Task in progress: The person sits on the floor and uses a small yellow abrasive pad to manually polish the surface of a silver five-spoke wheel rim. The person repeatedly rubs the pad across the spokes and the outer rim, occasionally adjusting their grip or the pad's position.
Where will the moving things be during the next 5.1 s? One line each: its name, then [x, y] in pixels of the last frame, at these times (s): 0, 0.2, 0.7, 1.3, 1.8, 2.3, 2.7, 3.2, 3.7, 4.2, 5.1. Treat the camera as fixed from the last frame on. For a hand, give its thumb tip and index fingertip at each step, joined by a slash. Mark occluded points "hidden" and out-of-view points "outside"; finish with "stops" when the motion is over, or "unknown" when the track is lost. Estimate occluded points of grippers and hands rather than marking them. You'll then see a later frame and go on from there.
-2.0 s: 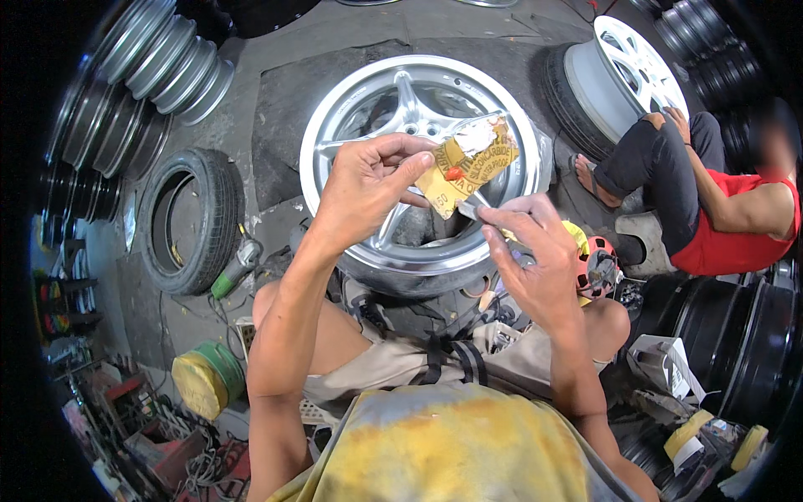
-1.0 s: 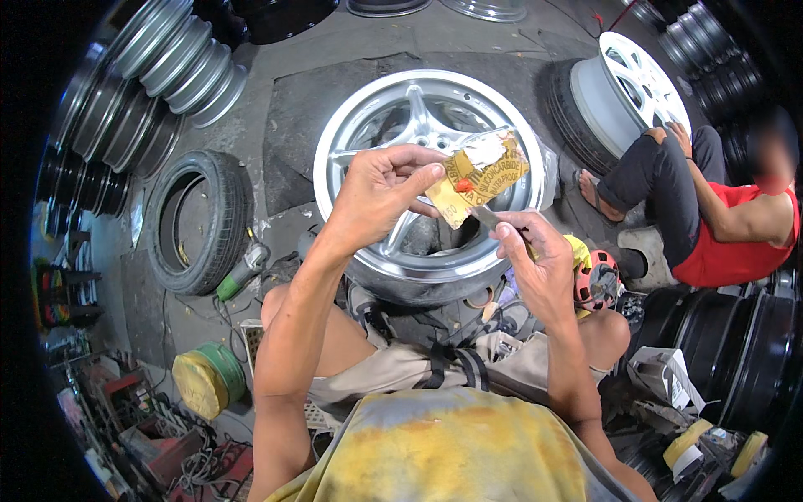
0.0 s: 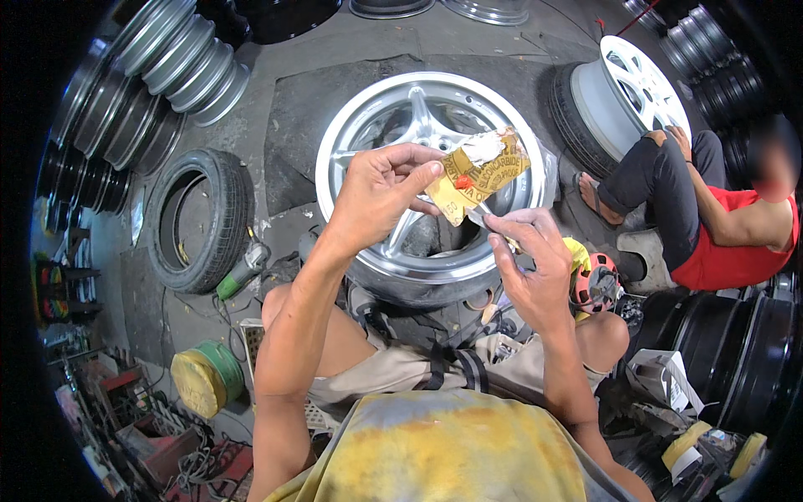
yellow sandpaper piece with putty: [477, 173] [473, 173] [478, 178] [482, 175] [492, 190] [524, 258] [500, 210] [487, 184] [488, 189] [493, 189] [470, 167]
small metal putty blade: [483, 221] [485, 219] [486, 227] [496, 228] [511, 244] [566, 245] [558, 237] [503, 224] [499, 229] [501, 238] [494, 217]
left hand: [440, 166]/[447, 159] [440, 166]/[446, 159] [447, 171]/[452, 162] [450, 171]/[457, 168] [461, 187]/[468, 187] [499, 247]/[506, 249] [477, 201]/[483, 197] [458, 174]/[465, 174] [457, 177]/[465, 176] [460, 181]/[469, 176] [428, 162]/[439, 158]
right hand: [501, 242]/[498, 222] [501, 240]/[498, 220] [498, 237]/[492, 229] [509, 247]/[509, 229] [519, 254]/[515, 244] [564, 249]/[555, 242] [562, 241]/[554, 230] [517, 246]/[516, 229] [510, 245]/[510, 228] [511, 244]/[502, 243] [508, 238]/[508, 214]

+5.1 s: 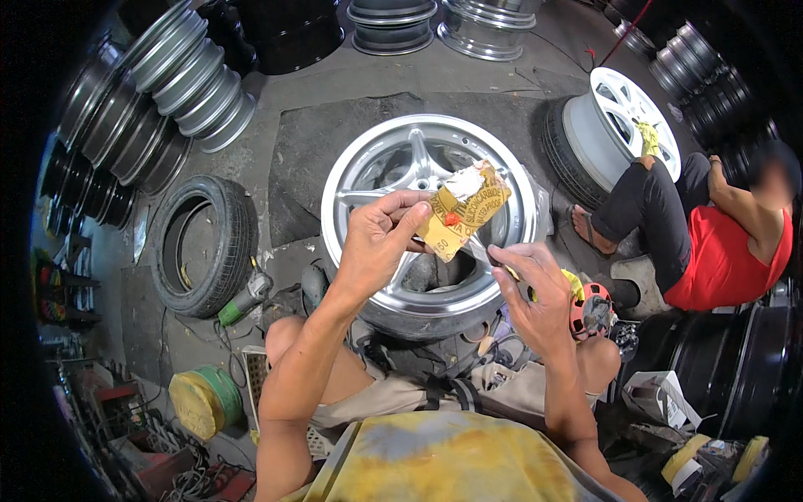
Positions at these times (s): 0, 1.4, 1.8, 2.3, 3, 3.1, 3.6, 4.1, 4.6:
yellow sandpaper piece with putty: [463, 208] [498, 264] [497, 259] [497, 259] [481, 250] [452, 226] [261, 159] [248, 165] [248, 158]
small metal putty blade: [486, 255] [465, 138] [462, 135] [461, 136] [486, 133] [512, 146] [581, 216] [581, 224] [433, 292]
left hand: [425, 205]/[435, 200] [467, 279]/[481, 258] [466, 278]/[482, 252] [466, 278]/[482, 250] [450, 257]/[458, 241] [417, 229]/[423, 217] [242, 174]/[249, 170] [235, 180]/[243, 175] [236, 171]/[241, 170]
right hand: [499, 273]/[498, 251] [468, 143]/[466, 131] [467, 140]/[464, 127] [467, 141]/[463, 128] [489, 141]/[487, 130] [513, 150]/[511, 140] [587, 219]/[583, 217] [588, 227]/[585, 226] [442, 297]/[438, 285]

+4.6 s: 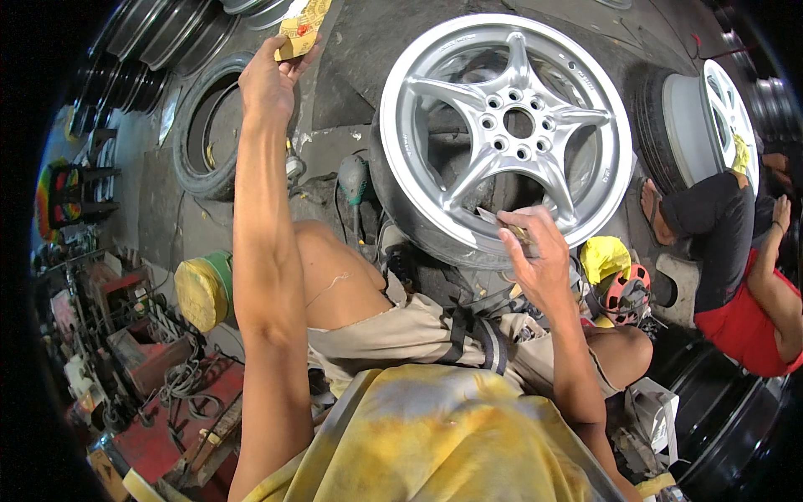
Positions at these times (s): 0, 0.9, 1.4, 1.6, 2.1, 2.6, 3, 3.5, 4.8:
yellow sandpaper piece with putty: [302, 23] [301, 31] [307, 29] [314, 24] [351, 35] [394, 91] [398, 94] [399, 94] [401, 121]
small metal putty blade: [501, 223] [476, 210] [475, 210] [476, 212] [612, 214] [647, 170] [646, 116] [630, 115] [639, 112]
left hand: [283, 36]/[291, 36] [283, 34]/[292, 34] [286, 33]/[293, 34] [291, 33]/[297, 34] [326, 39]/[340, 43] [373, 74]/[382, 79] [371, 74]/[376, 80] [371, 75]/[375, 80] [379, 94]/[381, 98]
right hand: [509, 233]/[510, 217] [487, 220]/[484, 200] [486, 223]/[485, 203] [487, 225]/[485, 204] [610, 213]/[611, 207] [653, 163]/[643, 161] [643, 117]/[644, 115] [628, 120]/[628, 107] [643, 117]/[635, 115]

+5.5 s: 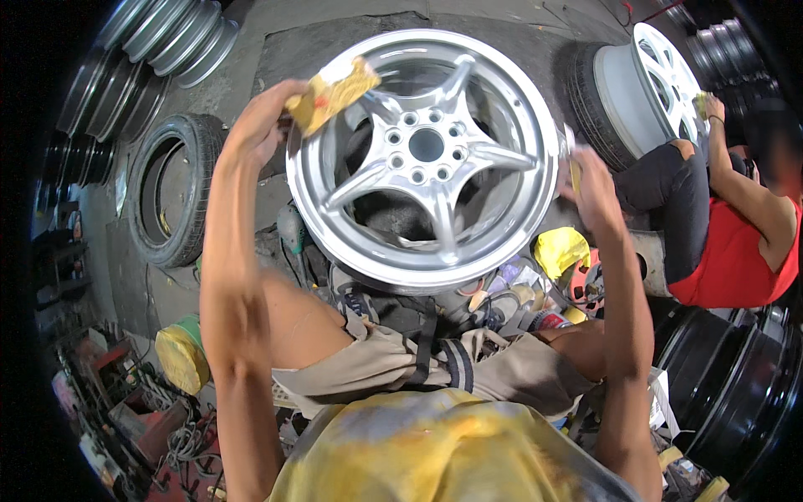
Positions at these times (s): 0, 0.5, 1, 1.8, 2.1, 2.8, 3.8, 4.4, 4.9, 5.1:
yellow sandpaper piece with putty: [333, 95] [245, 67] [231, 77] [421, 197] [481, 311] [510, 315] [454, 195] [263, 83] [349, 109] [331, 98]
small metal putty blade: [571, 153] [596, 195] [601, 206] [589, 177] [578, 182] [574, 182] [546, 197] [512, 201] [458, 207] [454, 197]
left hand: [304, 84]/[310, 91] [223, 77]/[229, 78] [211, 92]/[215, 91] [398, 179]/[403, 177] [469, 289]/[471, 286] [494, 297]/[496, 296] [420, 183]/[424, 176] [229, 101]/[237, 95] [315, 105]/[327, 102] [294, 98]/[305, 95]
right hand: [577, 155]/[566, 157] [604, 193]/[591, 199] [609, 207]/[599, 206] [581, 189]/[576, 184] [584, 190]/[579, 181] [573, 193]/[567, 186] [555, 204]/[550, 193] [515, 213]/[511, 199] [458, 219]/[456, 199] [457, 207]/[453, 194]

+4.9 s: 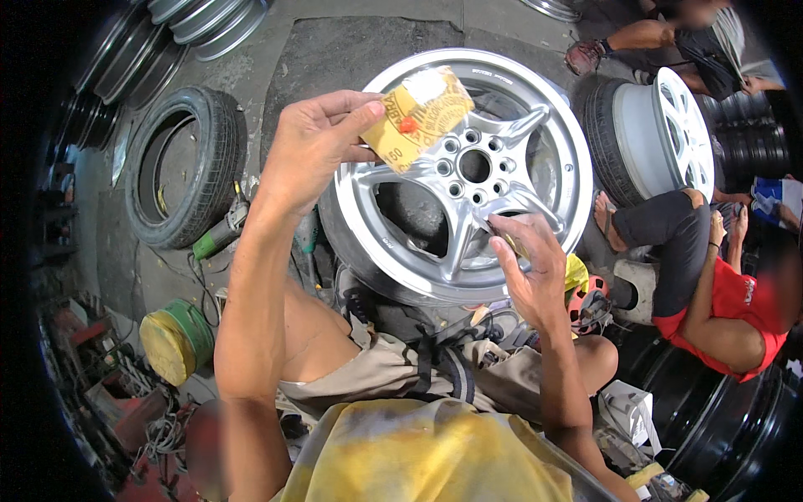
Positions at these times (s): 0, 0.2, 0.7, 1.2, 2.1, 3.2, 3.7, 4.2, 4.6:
yellow sandpaper piece with putty: [415, 117] [396, 100] [439, 132] [400, 103] [389, 94] [379, 93] [369, 194] [394, 96] [331, 67]
small metal putty blade: [499, 231] [497, 220] [499, 215] [519, 206] [481, 179] [488, 175] [544, 183] [511, 227] [521, 210]
left hand: [384, 105]/[389, 104] [360, 92]/[365, 90] [416, 114]/[417, 115] [376, 89]/[376, 92] [368, 81]/[367, 84] [348, 85]/[353, 87] [351, 170]/[351, 177] [367, 81]/[373, 87] [303, 69]/[312, 68]
right hand: [498, 242]/[499, 222] [499, 231]/[496, 218] [500, 217]/[497, 206] [521, 212]/[521, 200] [495, 185]/[481, 169] [507, 179]/[495, 166] [553, 191]/[556, 188] [520, 234]/[520, 232] [528, 220]/[529, 218]

